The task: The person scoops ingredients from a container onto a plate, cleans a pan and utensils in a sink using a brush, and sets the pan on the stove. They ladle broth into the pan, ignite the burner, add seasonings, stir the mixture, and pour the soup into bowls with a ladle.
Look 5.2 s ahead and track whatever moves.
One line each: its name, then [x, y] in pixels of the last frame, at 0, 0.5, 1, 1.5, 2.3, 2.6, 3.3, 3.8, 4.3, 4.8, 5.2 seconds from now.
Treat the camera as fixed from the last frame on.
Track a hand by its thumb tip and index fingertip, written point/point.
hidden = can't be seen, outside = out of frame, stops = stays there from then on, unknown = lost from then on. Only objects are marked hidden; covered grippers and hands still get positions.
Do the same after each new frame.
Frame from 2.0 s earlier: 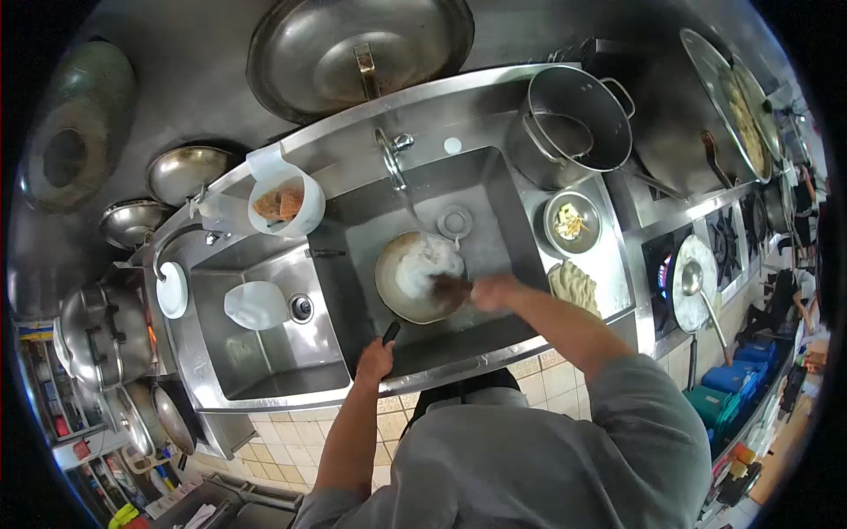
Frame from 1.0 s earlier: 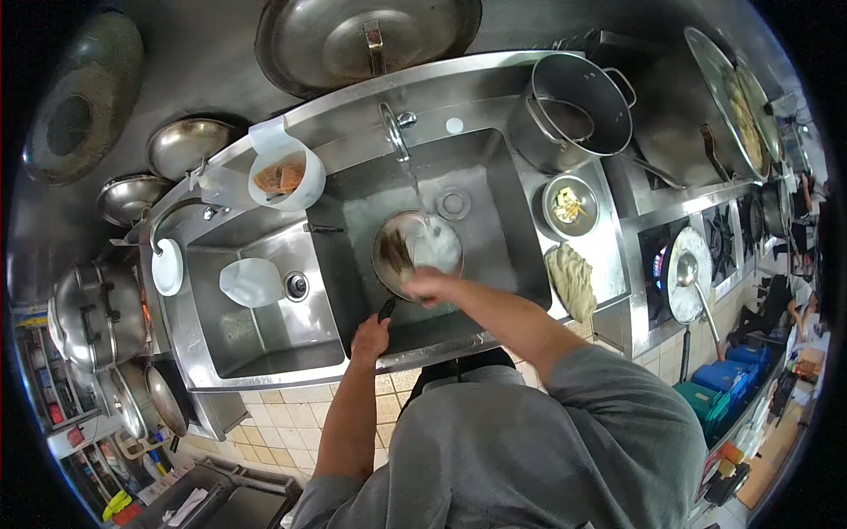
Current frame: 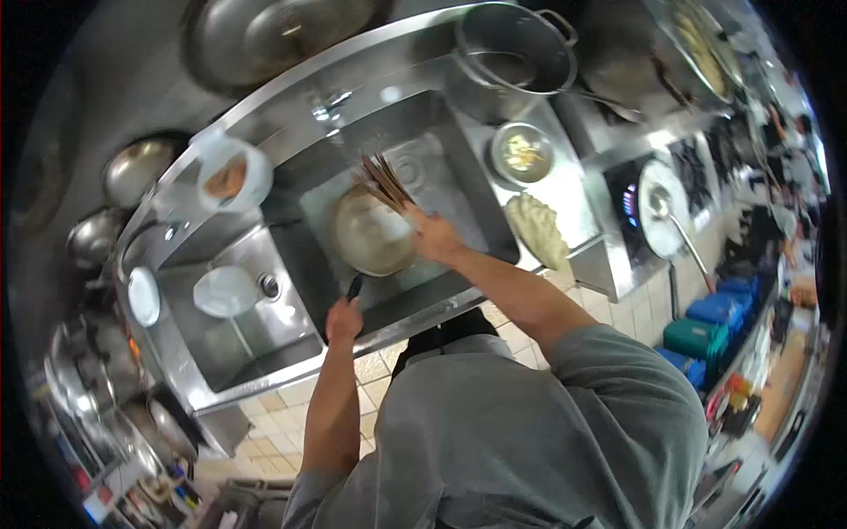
metal wok pan with black handle: [375, 231] [373, 230] [369, 220] [383, 225] [369, 222] [361, 223] [360, 198] [354, 245] [422, 327] [561, 308] [724, 281]
bamboo wok brush: [390, 190] [364, 249] [362, 257] [467, 236] hidden hidden [486, 248] stops
long steel ladle with wooden handle: [680, 231] [680, 231] [680, 231] [680, 231] [680, 231] [680, 231] [680, 231] [680, 232] [650, 215] [670, 230] [682, 282]
left hand: [355, 295]/[348, 299] [355, 293]/[347, 296] [350, 289]/[338, 289] [369, 284]/[371, 288] [346, 234]/[356, 233] [376, 292]/[371, 297] [391, 309]/[377, 306] [388, 336]/[378, 331] [492, 371]/[491, 375] [583, 354]/[581, 359] [689, 313]/[686, 309]
right hand: [418, 234]/[412, 204] [392, 278]/[382, 251] [391, 275]/[376, 254] [480, 252]/[478, 247] [359, 170]/[357, 178] [338, 105]/[334, 96] [448, 145]/[445, 145] [716, 304]/[720, 296] [702, 272]/[703, 266] [713, 298]/[713, 293] [711, 330]/[708, 335]

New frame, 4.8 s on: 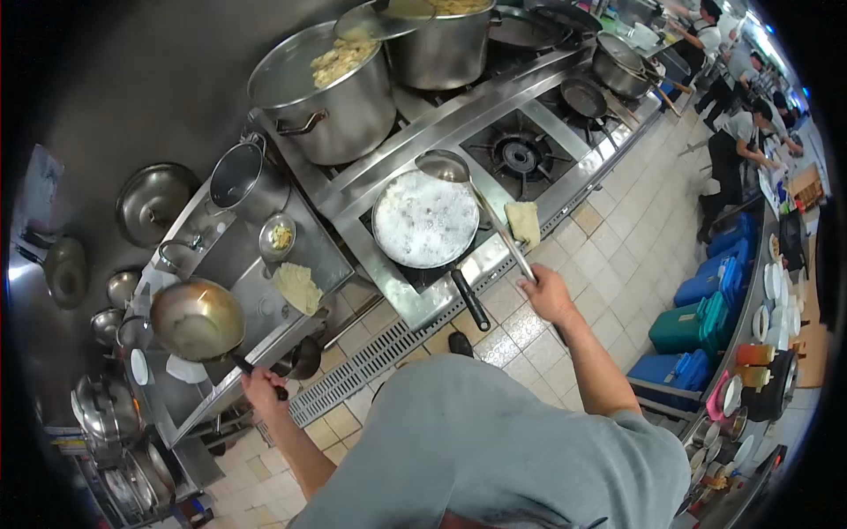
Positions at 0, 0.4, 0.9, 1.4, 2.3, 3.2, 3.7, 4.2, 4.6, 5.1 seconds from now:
metal wok pan with black handle: [197, 320] [160, 276] [519, 139] stops
long steel ladle with wooden handle: [499, 227] [550, 277] [614, 354] [620, 340] [297, 289] [265, 285] [262, 295] [328, 325] [532, 468] [567, 405]
left hand: [255, 360]/[255, 365] [266, 310]/[264, 307] [528, 190]/[524, 196] [508, 259]/[507, 240] [205, 260]/[202, 252] [204, 312]/[208, 311] [197, 302]/[202, 303] [207, 243]/[194, 234] [222, 273]/[219, 268] [238, 352]/[234, 357]
right hand: [519, 280]/[528, 274] [557, 324]/[558, 331] [600, 378]/[597, 383] [601, 357]/[598, 365] [245, 303]/[253, 302] [219, 290]/[222, 288] [209, 297]/[211, 298] [314, 350]/[313, 344] [483, 500]/[492, 499] [553, 442]/[553, 448]

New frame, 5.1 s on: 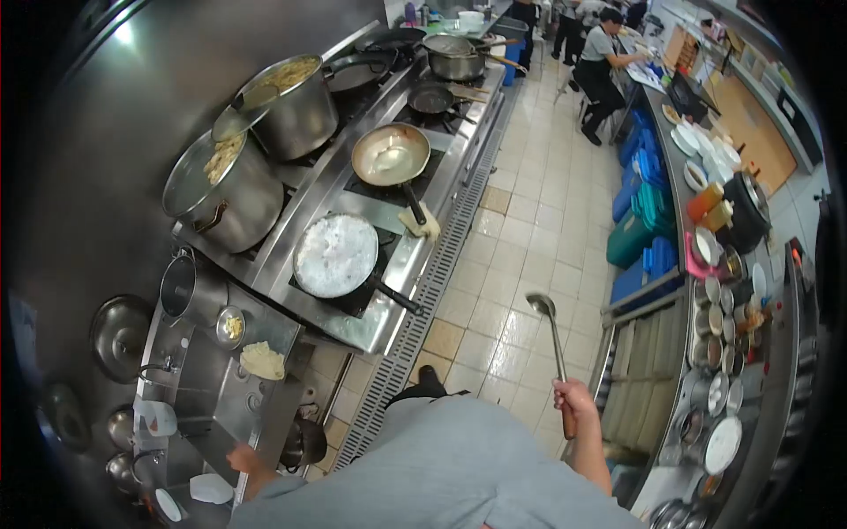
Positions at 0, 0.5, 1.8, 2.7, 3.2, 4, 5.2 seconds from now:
metal wok pan with black handle: [390, 155] [390, 155] [397, 118] [377, 80] [361, 67] [370, 57] [361, 67]
long steel ladle with wooden handle: [557, 350] [552, 179] [346, 23] [344, 34] [338, 14] [423, 15] [336, 27]
left hand: [238, 440]/[237, 446] [356, 222]/[349, 217] [449, 141]/[451, 146] [437, 97]/[440, 102] [417, 75]/[419, 80] [420, 65]/[422, 70] [417, 73]/[419, 76]
right hand: [554, 380]/[558, 386] [551, 222]/[553, 223] [363, 23]/[360, 24] [346, 32]/[348, 35] [336, 7]/[339, 7] [427, 11]/[428, 17] [326, 25]/[330, 24]

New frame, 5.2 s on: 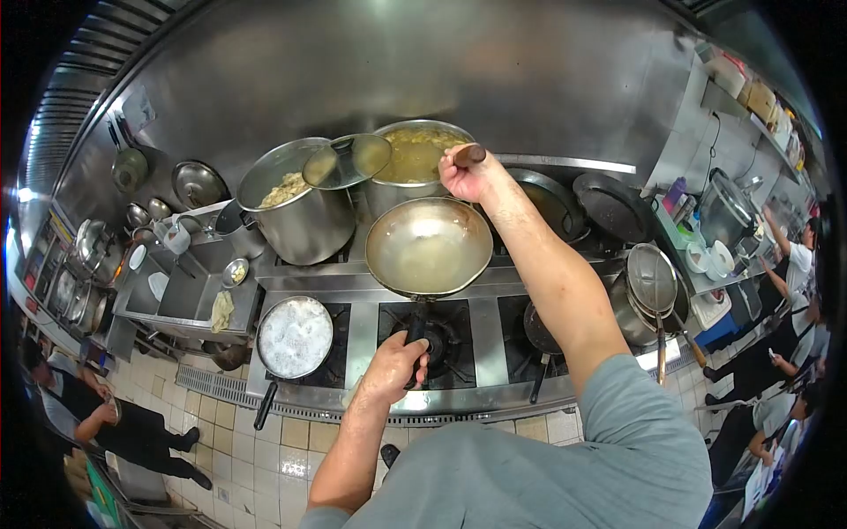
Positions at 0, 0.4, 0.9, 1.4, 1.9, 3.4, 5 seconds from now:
metal wok pan with black handle: [429, 247] [430, 247] [440, 239] [438, 238] [437, 241] [423, 302] hidden
long steel ladle with wooden handle: [458, 160] [466, 148] [520, 210] [523, 273] [465, 181] [476, 352] hidden
left hand: [425, 340]/[423, 345] [429, 338]/[429, 343] [438, 330]/[435, 338] [439, 330]/[434, 339] [439, 334]/[434, 342] [386, 387]/[383, 389] unknown
right hand: [448, 147]/[452, 150] [485, 121]/[492, 128] [550, 200]/[545, 213] [549, 322]/[534, 288] [462, 197]/[459, 188] [452, 390]/[452, 369] unknown

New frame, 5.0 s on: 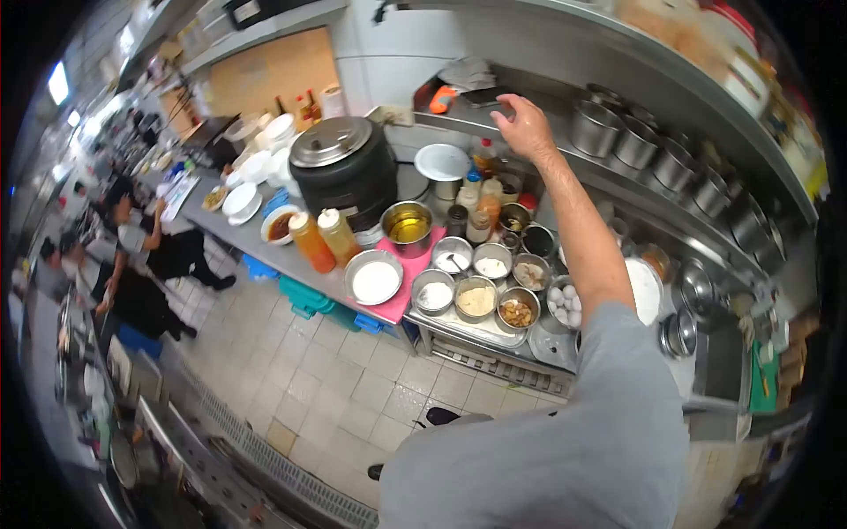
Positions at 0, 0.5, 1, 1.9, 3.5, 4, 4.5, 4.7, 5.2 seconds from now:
long steel ladle with wooden handle: hidden outside outside outside outside [185, 521] [194, 444] [202, 417] [214, 357]
orange long-nosed gas lighter: [443, 98] [449, 103] [241, 507] outside [184, 441] [277, 228] [550, 114] [553, 119] [555, 135]

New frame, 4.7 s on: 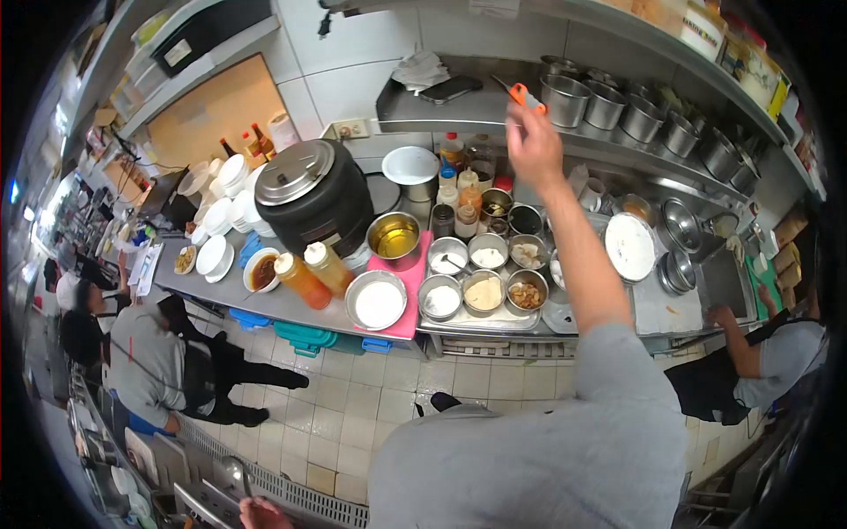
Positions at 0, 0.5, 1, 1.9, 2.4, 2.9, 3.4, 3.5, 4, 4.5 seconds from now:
long steel ladle with wooden handle: [247, 492] [235, 428] [253, 458] [314, 376] [325, 363] [332, 356] [335, 351] [334, 351] [364, 334] [357, 335]
small metal seasoning spoon: [453, 262] [453, 262] [456, 251] [444, 257] [462, 259] [462, 255] [448, 290] [451, 295] [492, 274] [492, 292]
left hand: [242, 505]/[248, 505] [206, 422]/[202, 421] [206, 471]/[225, 465] [274, 373]/[286, 376] [308, 343]/[317, 349] [312, 338]/[321, 345] [321, 333]/[328, 342] [317, 334]/[324, 342] [354, 315]/[360, 325] [345, 322]/[350, 330]
right hand: [511, 122]/[514, 115] [517, 287]/[515, 273] [461, 246]/[462, 247] [475, 233]/[469, 241] [474, 240]/[476, 245] [478, 239]/[478, 244] [456, 275]/[457, 277] [461, 277]/[461, 282] [497, 256]/[498, 261] [507, 275]/[507, 282]

